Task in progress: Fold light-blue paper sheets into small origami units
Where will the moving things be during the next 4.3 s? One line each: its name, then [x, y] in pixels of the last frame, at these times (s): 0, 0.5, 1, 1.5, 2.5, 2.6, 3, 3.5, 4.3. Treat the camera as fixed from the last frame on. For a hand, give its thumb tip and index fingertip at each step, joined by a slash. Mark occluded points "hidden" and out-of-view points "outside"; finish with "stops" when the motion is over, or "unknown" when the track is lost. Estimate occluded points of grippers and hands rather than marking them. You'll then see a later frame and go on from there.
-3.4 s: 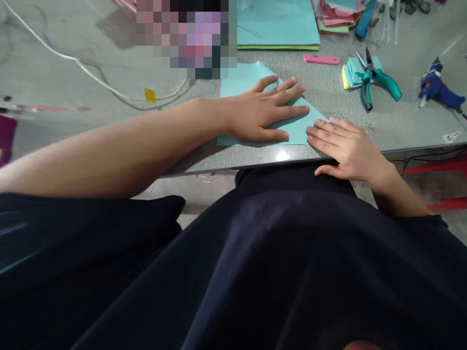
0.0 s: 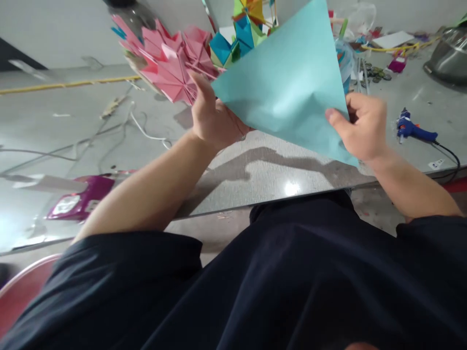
light-blue paper sheet: [290, 89] [284, 105] [302, 128] [312, 177] [300, 157] [297, 162] [281, 165] [280, 154] [286, 159]
left hand: [228, 63]/[266, 96] [260, 116]/[249, 118] [254, 113]/[247, 117] [295, 157]/[296, 144] [281, 176]/[289, 168] [280, 177]/[278, 172] [283, 184]/[298, 170] [301, 171]/[298, 137] [296, 172]/[295, 143]
right hand: [318, 108]/[329, 123] [299, 98]/[293, 99] [304, 108]/[314, 108] [313, 154]/[317, 153] [286, 142]/[279, 128] [284, 138]/[266, 132] [246, 133]/[243, 122] [292, 154]/[300, 138] [303, 162]/[301, 143]

